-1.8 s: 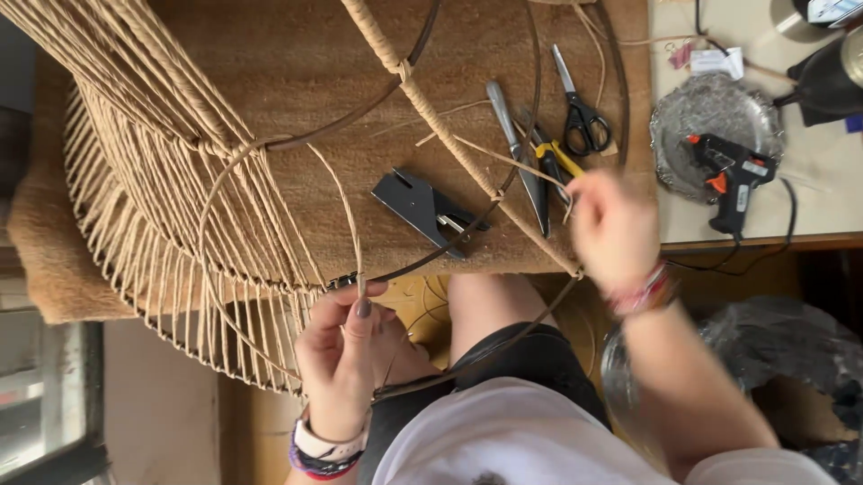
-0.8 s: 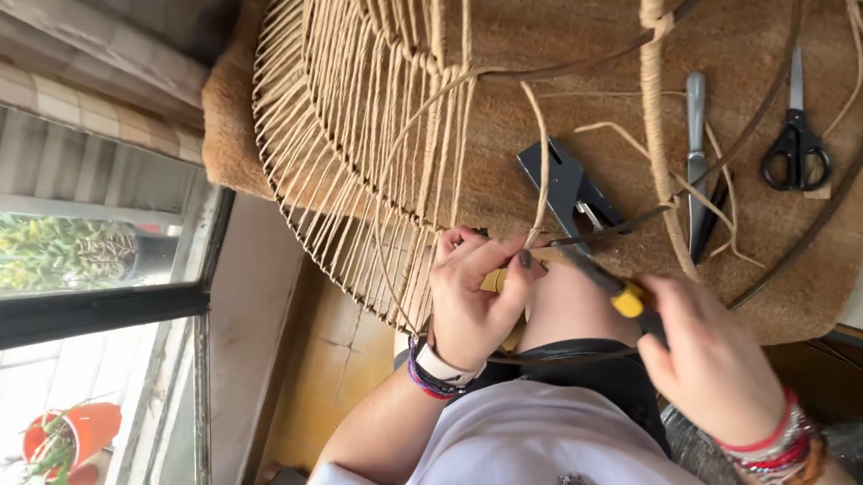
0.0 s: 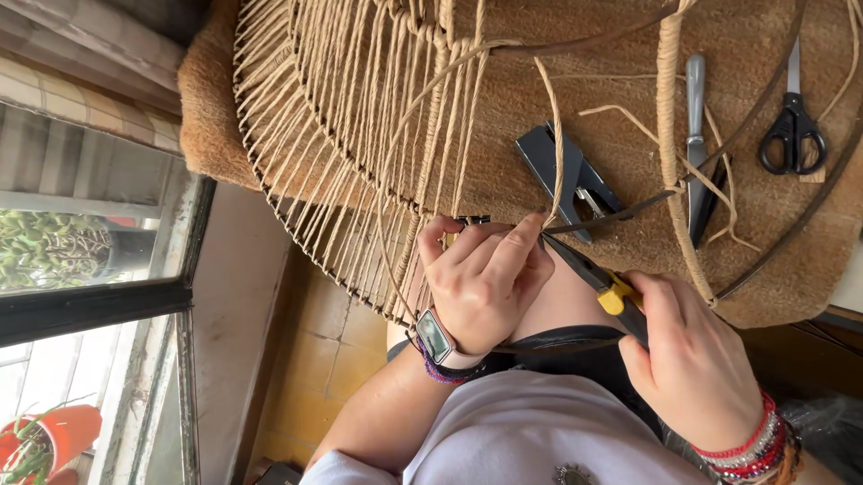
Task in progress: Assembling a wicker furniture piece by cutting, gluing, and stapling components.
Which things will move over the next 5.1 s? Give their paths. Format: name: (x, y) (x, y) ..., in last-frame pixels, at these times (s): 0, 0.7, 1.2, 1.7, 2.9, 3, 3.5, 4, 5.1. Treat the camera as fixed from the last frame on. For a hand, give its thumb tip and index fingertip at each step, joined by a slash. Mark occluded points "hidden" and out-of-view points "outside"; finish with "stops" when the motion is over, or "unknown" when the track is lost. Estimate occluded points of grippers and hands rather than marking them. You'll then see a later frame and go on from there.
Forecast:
yellow and black pliers: (607, 290) (622, 293) (598, 298) (612, 284) (730, 168) (750, 181) (717, 330) (796, 211) (729, 145)
short bent wicker scrap: (685, 164) (685, 164) (685, 164) (685, 164) (685, 164) (685, 164) (685, 164) (685, 164) (790, 161)
left hand: (521, 232)/(540, 216) (534, 226)/(540, 217) (521, 238)/(547, 230) (524, 243)/(548, 235) (697, 319)/(658, 320) (694, 311)/(672, 315) (680, 318)/(668, 298) (571, 301)/(595, 301) (655, 233)/(653, 226)
right hand: (638, 338)/(630, 278) (656, 329)/(639, 290) (621, 341)/(577, 331) (657, 295)/(636, 258) (720, 199)/(756, 155) (742, 218)/(776, 173) (754, 366)/(718, 314) (807, 252)/(785, 215) (720, 226)/(738, 206)

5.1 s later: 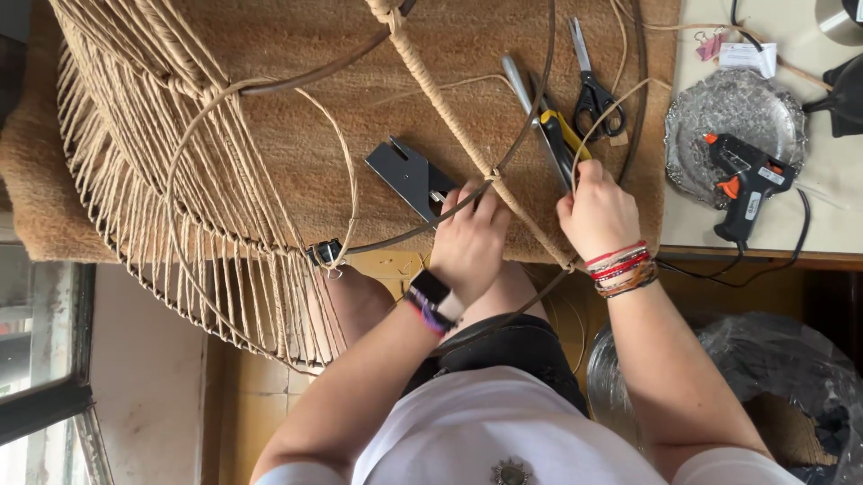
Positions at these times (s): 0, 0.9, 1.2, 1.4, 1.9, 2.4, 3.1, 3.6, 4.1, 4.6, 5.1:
black tweezers: hidden hidden hidden (564, 173) (606, 269) (485, 272) (430, 258) (428, 259) (432, 250) (442, 251) (434, 250)
long looped wicker cord: (351, 226) (351, 226) (351, 226) (351, 226) (351, 226) (351, 226) (359, 208) (361, 209) (366, 204) (356, 205) (349, 206)
short bent wicker scrap: (591, 132) (567, 148) (538, 169) (483, 110) stops
left hand: (504, 218)/(502, 212) (523, 272)/(524, 253) (565, 238)/(581, 213) (557, 222)/(565, 208) (524, 277)/(528, 272) (379, 324)/(393, 297) (350, 252)/(356, 222) (357, 254)/(359, 225) (357, 254)/(362, 230) (345, 258)/(352, 231) (338, 257)/(345, 233)
right hand: (571, 198)/(580, 177) (589, 205)/(593, 182) (582, 213)/(577, 196) (587, 210)/(583, 190) (624, 269)/(624, 262) (488, 288)/(477, 262) (446, 260)/(436, 241) (443, 264)/(437, 243) (461, 261)/(450, 243) (454, 251)/(436, 238) (446, 254)/(433, 239)

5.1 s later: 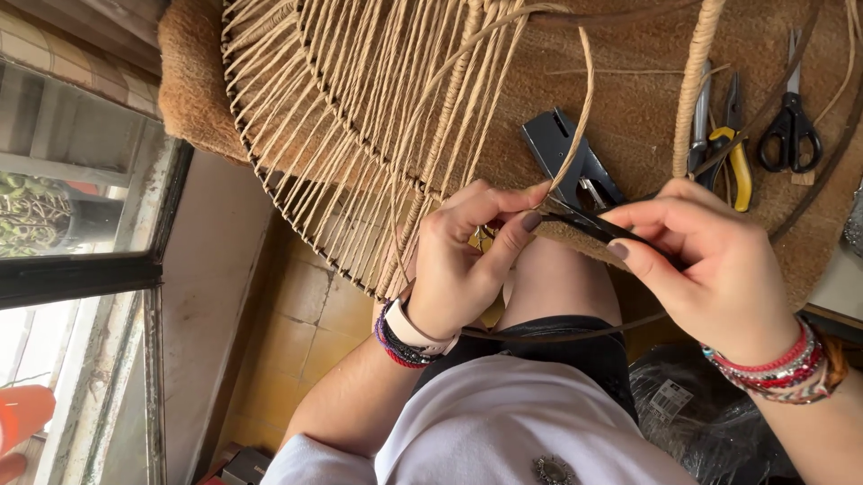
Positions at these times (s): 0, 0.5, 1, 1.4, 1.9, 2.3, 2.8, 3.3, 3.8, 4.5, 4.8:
black tweezers: (612, 234) (614, 231) (634, 244) (611, 258) (595, 250) (601, 252) (619, 250) (618, 248) (607, 243) (591, 232) (588, 235)
left hand: (534, 214)/(545, 192) (536, 213)/(548, 187) (545, 227)/(553, 203) (537, 222)/(548, 203) (538, 223)/(545, 203) (542, 224)/(549, 211) (540, 225)/(558, 213) (537, 226)/(558, 213) (535, 227)/(555, 212) (531, 227)/(550, 212) (532, 229)/(547, 212)
right hand: (622, 242)/(610, 224) (624, 241)/(611, 220) (642, 247)/(628, 225) (627, 268)/(622, 251) (611, 263)/(613, 243) (611, 269)/(616, 247) (626, 252)/(616, 236) (625, 250)/(615, 232) (620, 256)/(607, 235) (618, 248)/(608, 234) (614, 255)/(602, 235)

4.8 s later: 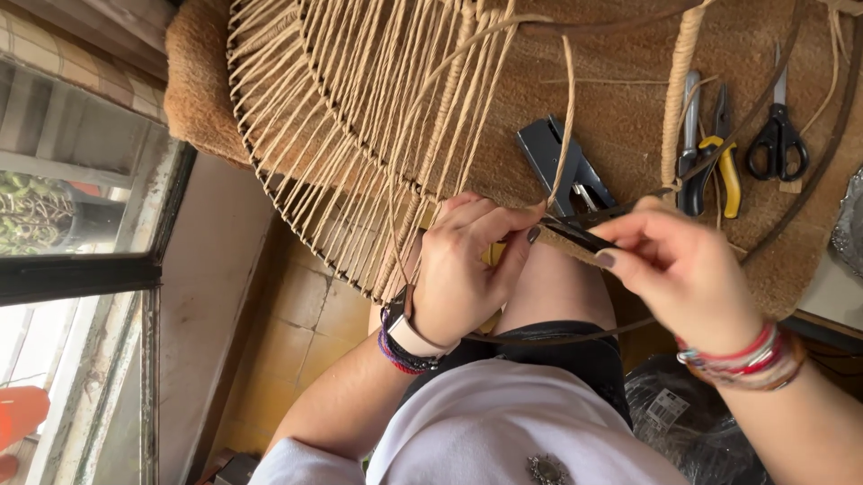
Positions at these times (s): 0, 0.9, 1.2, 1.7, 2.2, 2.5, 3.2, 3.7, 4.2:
black plier stapler: (564, 166) (564, 166) (564, 166) (564, 166) (562, 185) (602, 280) (531, 247) (533, 248) (542, 250)
black tweezers: (583, 237) (580, 243) (734, 262) (684, 180) (637, 165) stops
long looped wicker cord: (558, 176) (556, 180) (541, 182) (535, 190) (522, 190) (514, 188) (509, 182) (496, 182) (496, 182)
left hand: (527, 229)/(542, 213) (533, 219)/(540, 213) (517, 218)/(514, 219) (511, 230)/(514, 228) (498, 224)/(510, 224) (481, 222)/(495, 233) (471, 218)/(482, 227) (459, 215)/(471, 229) (454, 219)/(468, 233)
right hand: (608, 258)/(596, 238) (603, 270)/(599, 250) (728, 253)/(736, 246) (707, 204)/(699, 177) (549, 236)/(601, 200) (622, 332)/(605, 307) (511, 274)/(522, 254) (522, 272)/(538, 240) (528, 276)/(541, 251)

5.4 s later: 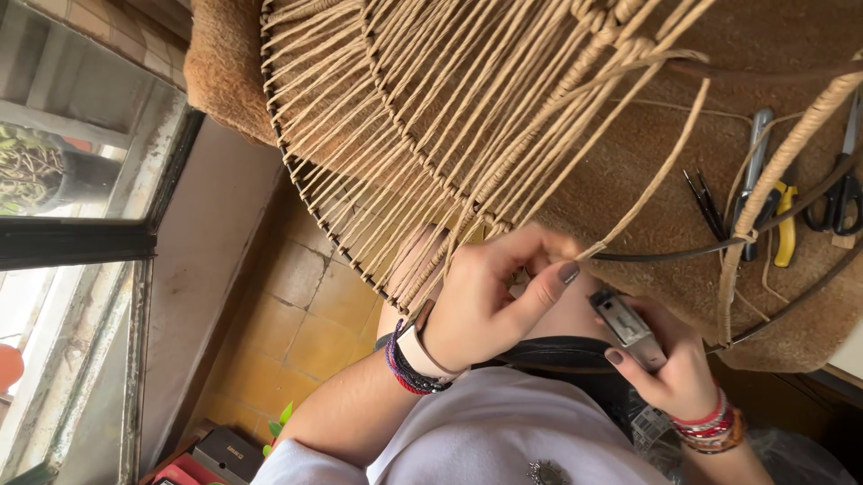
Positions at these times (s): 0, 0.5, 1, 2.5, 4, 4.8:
yellow and black pliers: (782, 198) (782, 198) (782, 198) (657, 319) (654, 309) (670, 284)
black plier stapler: (627, 327) (611, 210) (617, 186) stops
long looped wicker cord: (616, 230) (656, 241) (648, 228) (662, 232) (652, 231) (666, 216)
left hand: (569, 269)/(579, 258) (608, 282)/(636, 261) (620, 276)/(620, 270) (621, 255)/(627, 267) (606, 267)/(602, 281) (633, 251)/(630, 260)
right hand: (610, 348)/(610, 309) (595, 245)/(643, 211) (768, 241)/(804, 226) (672, 356)/(663, 311) (667, 332)/(650, 298) (714, 313)/(698, 267)

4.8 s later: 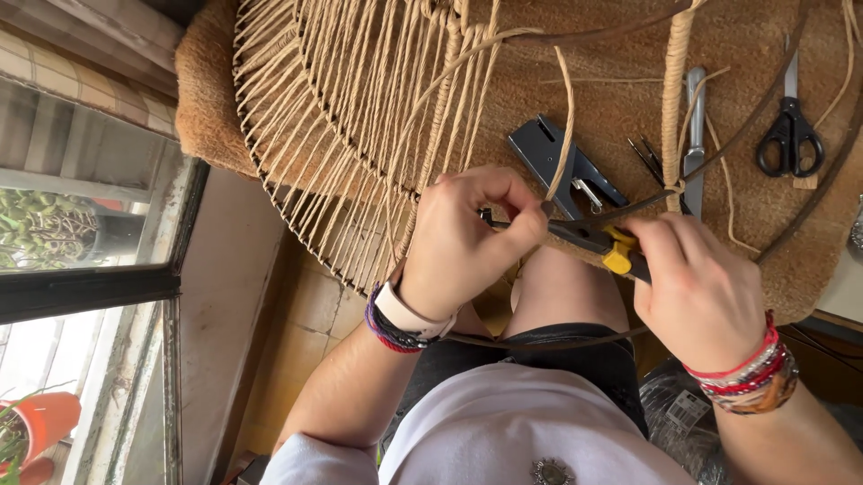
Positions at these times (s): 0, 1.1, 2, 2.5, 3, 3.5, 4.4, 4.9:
yellow and black pliers: (614, 249) (711, 181) (702, 170) stops
black plier stapler: (560, 164) (560, 164) (590, 267) (561, 252) (532, 252) (538, 255) (562, 273) (575, 242)
long looped wicker cord: (556, 179) (555, 193) (520, 199) (517, 195) (497, 188) (497, 185) (515, 192) (554, 190)
left hand: (534, 215)/(533, 223) (558, 242)/(557, 239) (485, 230)/(501, 235) (474, 232)/(491, 240) (453, 225)/(469, 235) (446, 227)/(465, 234) (468, 230)/(495, 250) (524, 238)/(540, 214)
right hand: (665, 272)/(635, 228) (701, 209)/(743, 192) (601, 312)/(622, 275) (543, 275)/(552, 239) (512, 274)/(531, 234) (522, 276)/(541, 253) (551, 298)/(568, 256) (570, 269)/(613, 225)

